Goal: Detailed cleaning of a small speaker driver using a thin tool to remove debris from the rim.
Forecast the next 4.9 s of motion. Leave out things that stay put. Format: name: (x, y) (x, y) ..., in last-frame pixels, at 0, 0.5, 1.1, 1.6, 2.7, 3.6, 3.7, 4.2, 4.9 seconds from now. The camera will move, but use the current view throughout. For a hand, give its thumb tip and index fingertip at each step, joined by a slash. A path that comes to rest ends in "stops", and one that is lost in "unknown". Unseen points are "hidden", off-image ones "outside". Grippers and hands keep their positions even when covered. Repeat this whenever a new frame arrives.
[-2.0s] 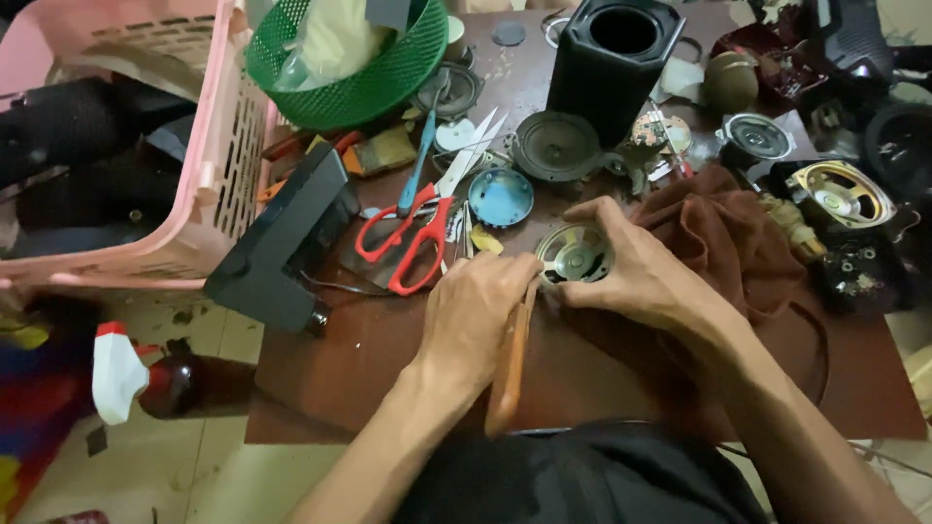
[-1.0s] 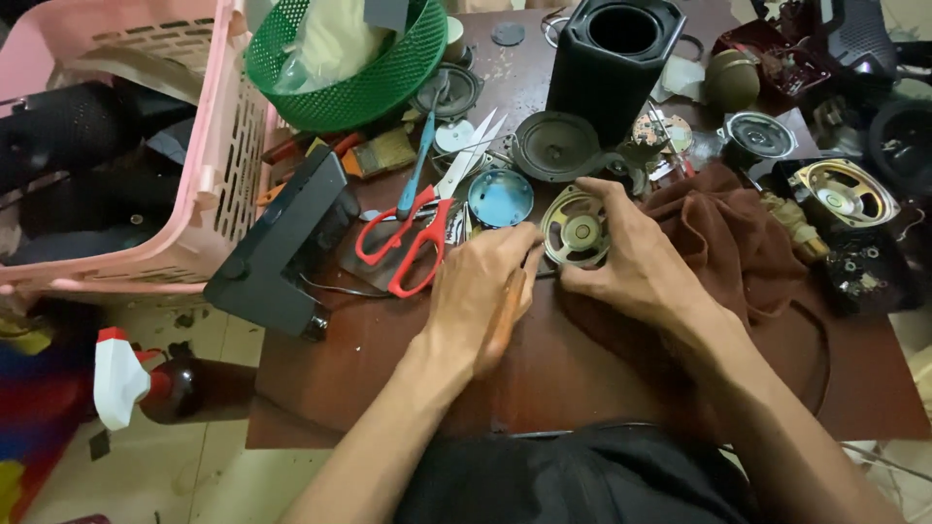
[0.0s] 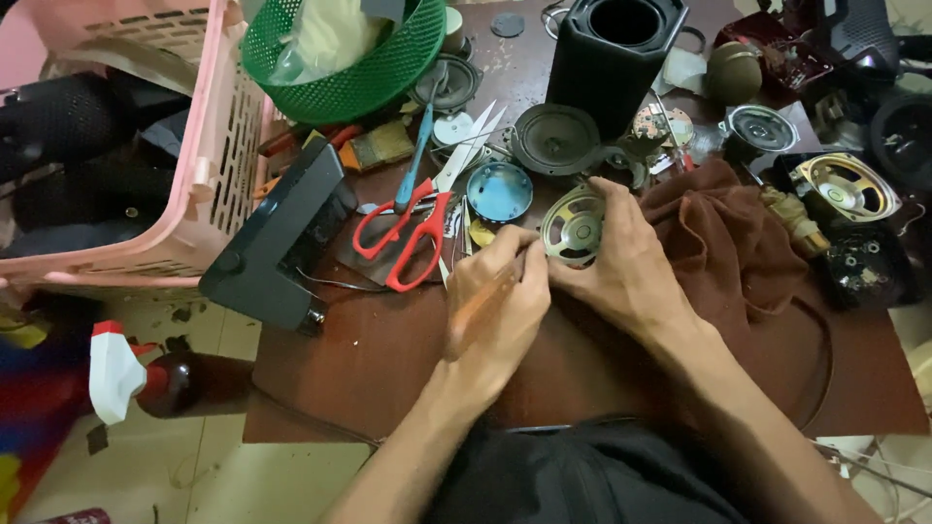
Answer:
wooden-handled knife: (492, 291) (499, 257) (495, 247) (491, 249) (463, 228) (459, 217) (456, 228) stops

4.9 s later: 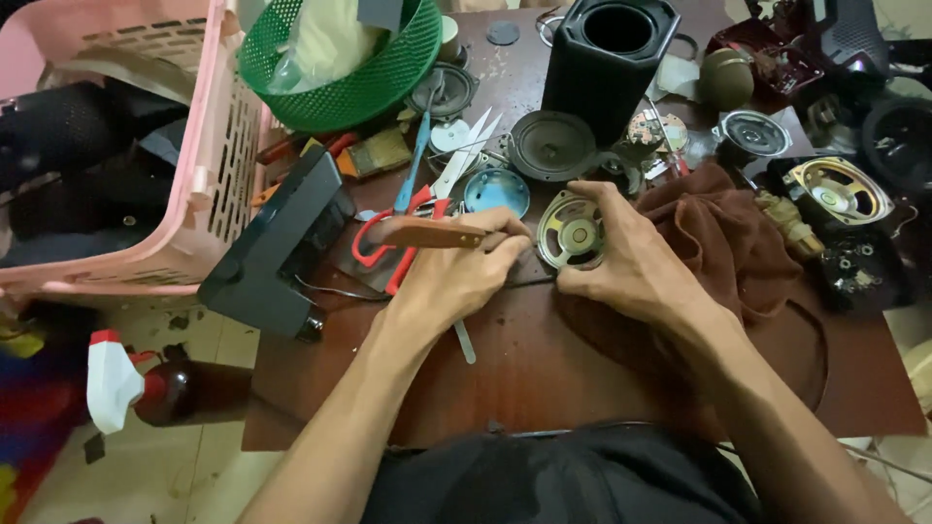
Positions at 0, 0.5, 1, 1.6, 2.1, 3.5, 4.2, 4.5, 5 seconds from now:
wooden-handled knife: (454, 236) (452, 240) (462, 242) (464, 256) (456, 273) (479, 297) (474, 278) (453, 272) (454, 261)
left hand: (524, 242)/(529, 241) (515, 252)/(523, 252) (526, 254)/(535, 257) (526, 252)/(533, 253) (523, 245)/(531, 244) (537, 271)/(549, 268) (525, 262)/(534, 261) (520, 250)/(535, 248) (520, 250)/(528, 255)
right hand: (553, 281)/(573, 185) (554, 281)/(571, 184) (554, 281)/(568, 185) (568, 276)/(586, 166) (549, 267)/(584, 164) (546, 286)/(586, 173) (544, 282)/(577, 189) stops

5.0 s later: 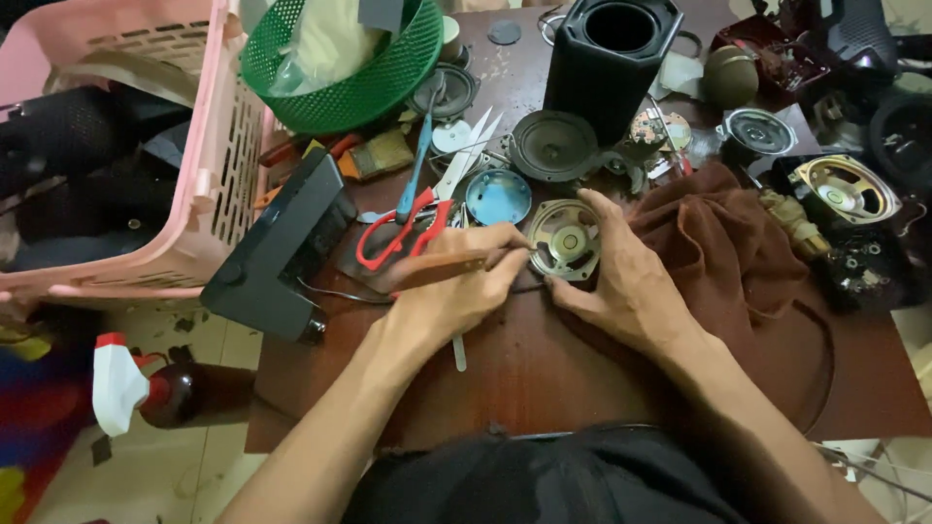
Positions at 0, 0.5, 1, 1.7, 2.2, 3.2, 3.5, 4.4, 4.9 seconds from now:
wooden-handled knife: (456, 263) (455, 255) (450, 243) (450, 254) (452, 256) (451, 261) (447, 263) (458, 279) (454, 275)
left hand: (522, 252)/(530, 256) (524, 256)/(532, 261) (525, 254)/(533, 253) (521, 251)/(534, 252) (520, 256)/(535, 253) (518, 262)/(531, 263) (520, 262)/(532, 261) (528, 271)/(538, 271) (526, 268)/(539, 262)

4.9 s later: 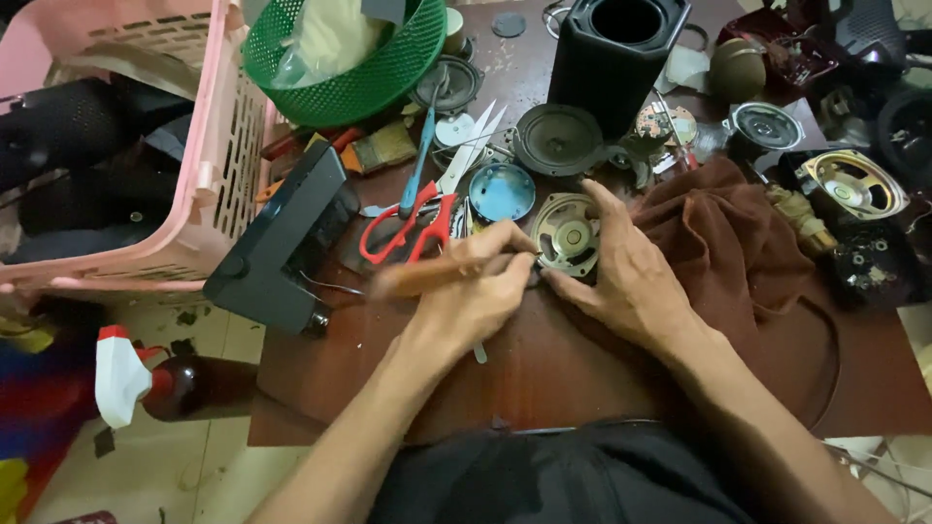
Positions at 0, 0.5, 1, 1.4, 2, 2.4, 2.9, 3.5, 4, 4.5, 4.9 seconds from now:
wooden-handled knife: (457, 269) (475, 282) (472, 301) (484, 320) (466, 289) (484, 301) (502, 292) (495, 267) (480, 235) (475, 243) (487, 257)
left hand: (530, 262)/(543, 256) (537, 270)/(549, 268) (537, 269)/(536, 265) (534, 272)/(538, 267) (527, 263)/(527, 259) (538, 271)/(535, 269) (534, 271)/(533, 267) (526, 256)/(531, 261) (522, 256)/(531, 257) (518, 249)/(526, 248) (526, 252)/(533, 252)

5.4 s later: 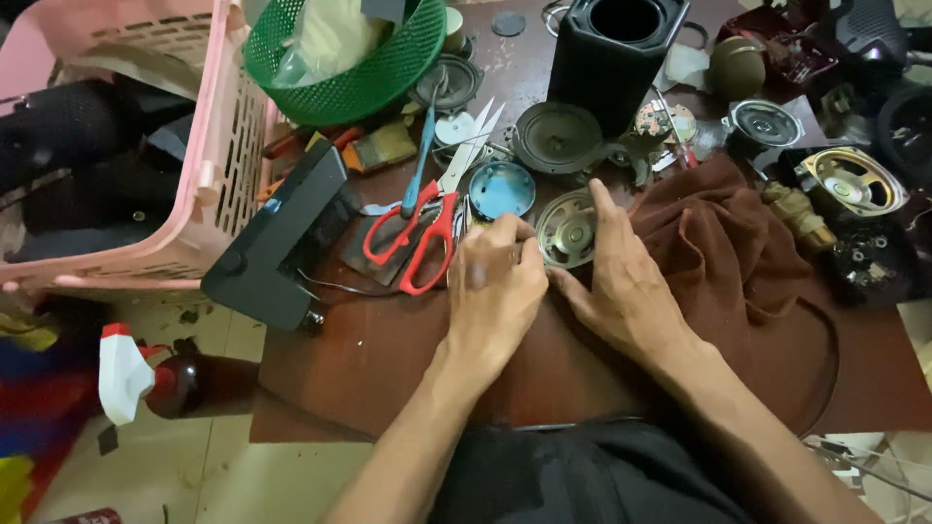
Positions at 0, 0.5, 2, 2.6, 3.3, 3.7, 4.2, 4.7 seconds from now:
wooden-handled knife: (498, 262) (497, 282) (468, 216) (480, 199) (466, 222) (460, 232) (473, 242) (497, 253)

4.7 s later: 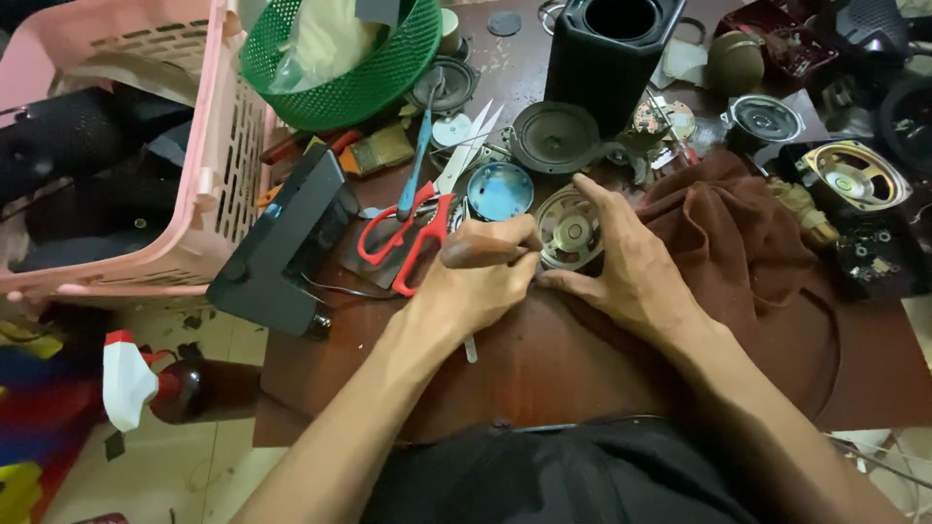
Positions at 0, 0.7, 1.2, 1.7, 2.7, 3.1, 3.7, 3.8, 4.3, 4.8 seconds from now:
small brass-colored speaker driver: (569, 229) (570, 228) (569, 227) (570, 228) (569, 227) (570, 226) (567, 228) (570, 225) (590, 211) (582, 218)
wooden-handled knife: (495, 255) (513, 340) (515, 347) (517, 343) (502, 310) (450, 216) (467, 214) (474, 206) (650, 258) (574, 132)
left hand: (537, 256)/(538, 258) (529, 251)/(525, 262) (531, 252)/(526, 265) (526, 250)/(526, 261) (510, 250)/(527, 255) (530, 229)/(534, 229) (521, 239)/(531, 235) (537, 264)/(544, 264) (532, 265)/(570, 234) (543, 226)/(574, 216)
right hand: (540, 282)/(575, 172) (546, 279)/(575, 171) (545, 281)/(575, 173) (544, 286)/(574, 174) (542, 284)/(576, 173) (542, 284)/(578, 171) (539, 283)/(574, 172) (540, 284)/(580, 171) (565, 247)/(618, 155) (551, 266)/(598, 163)

